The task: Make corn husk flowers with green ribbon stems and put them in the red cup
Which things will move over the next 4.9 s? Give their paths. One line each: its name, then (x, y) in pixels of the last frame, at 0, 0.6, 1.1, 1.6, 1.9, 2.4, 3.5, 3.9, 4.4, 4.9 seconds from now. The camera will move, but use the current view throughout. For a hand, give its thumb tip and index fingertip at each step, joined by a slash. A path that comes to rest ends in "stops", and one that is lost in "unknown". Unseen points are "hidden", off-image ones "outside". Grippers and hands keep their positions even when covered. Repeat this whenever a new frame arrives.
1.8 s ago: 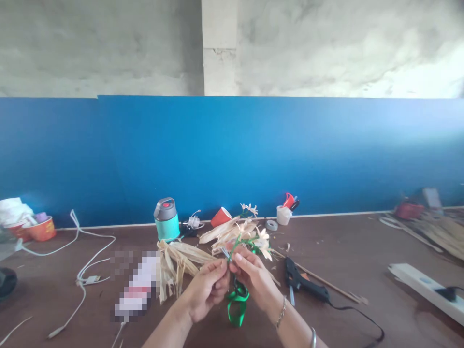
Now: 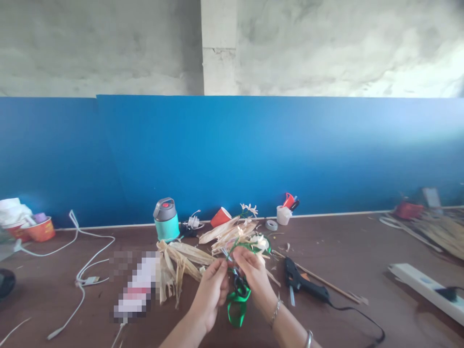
corn husk flower sprig with green stem: (249, 246) (228, 234) (238, 236) (225, 214) (222, 212) (222, 221) (223, 221) (222, 221) (198, 210) (192, 207)
left hand: (229, 259)/(228, 271) (217, 252)/(220, 255) (232, 261)/(234, 272) (219, 224)/(221, 230) (221, 225)/(217, 232) (221, 226)/(229, 232) (218, 227)/(217, 227) (216, 225)/(212, 233) (195, 214)/(195, 222) (190, 214)/(189, 221)
right hand: (233, 251)/(231, 252) (259, 243)/(260, 244) (226, 249)/(227, 254) (218, 235)/(218, 240) (214, 236)/(214, 242) (231, 220)/(230, 233) (233, 221)/(234, 228) (229, 223)/(232, 233) (209, 263)/(207, 273) (203, 264)/(193, 255)

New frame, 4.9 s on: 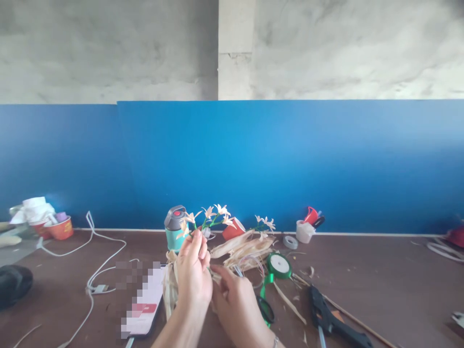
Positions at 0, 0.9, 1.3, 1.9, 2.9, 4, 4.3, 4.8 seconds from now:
corn husk flower sprig with green stem: (205, 220) (204, 219) (213, 222) (212, 223) (243, 238) (239, 239) (238, 236) (235, 233)
left hand: (204, 230)/(202, 237) (198, 226)/(195, 230) (212, 231)/(210, 236) (205, 230)/(205, 234) (241, 246)/(239, 256) (241, 249)/(239, 246) (235, 251)/(236, 257) (232, 245)/(233, 245)
right hand: (216, 287)/(205, 274) (210, 300)/(204, 291) (219, 281)/(215, 297) (209, 283)/(206, 309) (247, 241)/(242, 248) (244, 243)/(237, 240) (243, 247)/(242, 255) (242, 251)/(240, 265)

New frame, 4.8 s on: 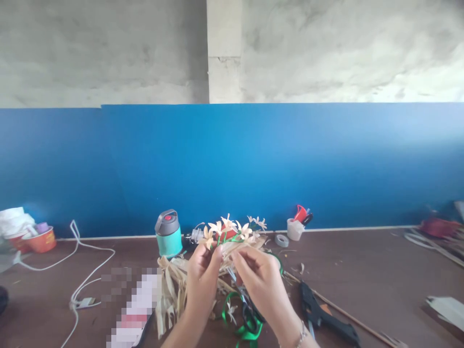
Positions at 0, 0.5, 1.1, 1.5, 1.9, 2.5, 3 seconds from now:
corn husk flower sprig with green stem: (225, 235) (236, 242) (236, 241) (237, 242) (225, 233) (233, 233) (237, 231)
left hand: (222, 247)/(223, 247) (234, 257)/(235, 263) (230, 254)/(233, 255) (231, 255)/(235, 258) (222, 248)/(222, 245) (229, 248)/(228, 245) (238, 255)/(236, 257)
right hand: (232, 252)/(230, 267) (237, 244)/(238, 254) (236, 246)/(234, 254) (237, 246)/(236, 254) (236, 248)/(236, 247) (246, 238)/(246, 242) (250, 235)/(250, 235)

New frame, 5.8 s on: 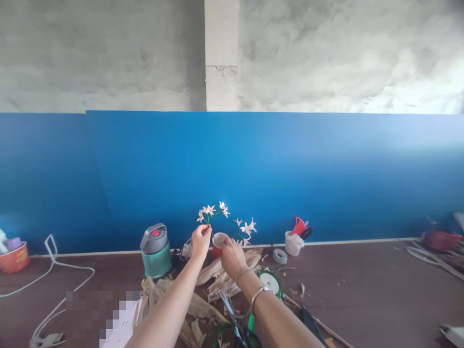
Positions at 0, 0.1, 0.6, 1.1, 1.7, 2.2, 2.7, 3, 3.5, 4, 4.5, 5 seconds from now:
corn husk flower sprig with green stem: hidden hidden hidden hidden (181, 225) (180, 254) (183, 253) (183, 259) (194, 267) (197, 269) (196, 276) (188, 285)
black-handled scissors: (237, 326) (237, 326) (237, 326) (237, 326) (235, 321) (237, 327) (245, 325) (248, 319) (253, 307) (254, 306) (250, 315) (245, 320)
small corn husk flower sprig: (245, 229) (246, 230) (244, 230) (250, 235) (259, 240) stops
right hand: (225, 253)/(219, 248) (224, 252)/(220, 248) (220, 251)/(219, 245) (227, 253)/(224, 246) (240, 336)/(237, 316) outside/(243, 325) (249, 337)/(243, 312) (239, 336)/(241, 318) (239, 304)/(241, 302) (238, 302)/(241, 306) (235, 308)/(241, 323) (233, 319)/(237, 327)

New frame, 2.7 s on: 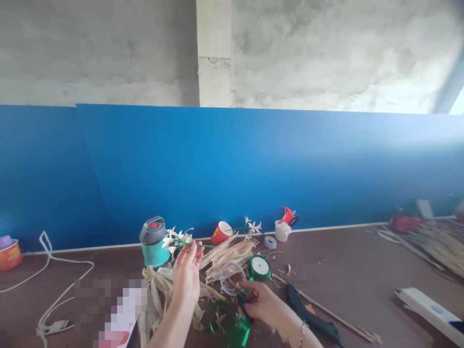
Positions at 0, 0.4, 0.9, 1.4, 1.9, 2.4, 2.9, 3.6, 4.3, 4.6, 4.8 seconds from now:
corn husk flower sprig with green stem: (182, 242) (182, 247) (193, 254) (196, 255) (195, 262) (187, 270) (189, 268) (190, 260) (185, 250) (192, 246) (199, 243)
black-handled scissors: (240, 300) (242, 292) (246, 282) (248, 281) (244, 290) (240, 293) (241, 291) (242, 289) (238, 296) (235, 312) (230, 318)
left hand: (197, 244)/(194, 245) (199, 247)/(195, 249) (211, 255)/(206, 259) (214, 258)/(208, 261) (214, 263)/(209, 268) (230, 269)/(231, 274) (234, 271)/(235, 277) (233, 272)/(234, 280) (223, 264)/(225, 268) (226, 268)/(228, 275) (225, 269)/(227, 277)
right hand: (243, 310)/(237, 291) (234, 308)/(236, 295) (234, 282)/(236, 282) (233, 281)/(236, 285) (231, 288)/(236, 300) (229, 296)/(232, 303) unknown

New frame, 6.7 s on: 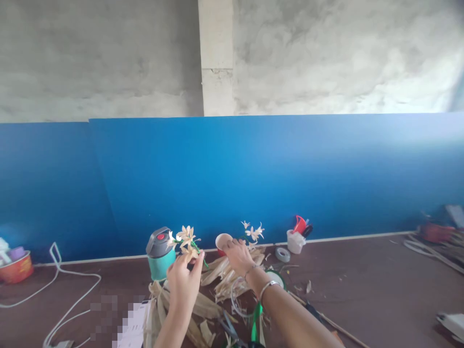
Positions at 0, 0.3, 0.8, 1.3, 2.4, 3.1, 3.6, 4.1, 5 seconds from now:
corn husk flower sprig with green stem: (188, 242) (193, 222) (210, 226) (207, 232) (210, 232) (222, 219) (221, 231) stops
left hand: (202, 251)/(202, 257) (207, 228)/(208, 233) (219, 234)/(215, 229) (218, 238)/(214, 233) (222, 238)/(219, 234) (214, 222)/(217, 224) (216, 230)/(217, 236) stops
right hand: (223, 255)/(223, 248) (229, 253)/(222, 252) (230, 251)/(225, 251) (230, 251)/(224, 248) (215, 231)/(215, 226) (227, 227)/(226, 233) (224, 241)/(225, 251) (224, 248)/(218, 251) (223, 244)/(226, 260)

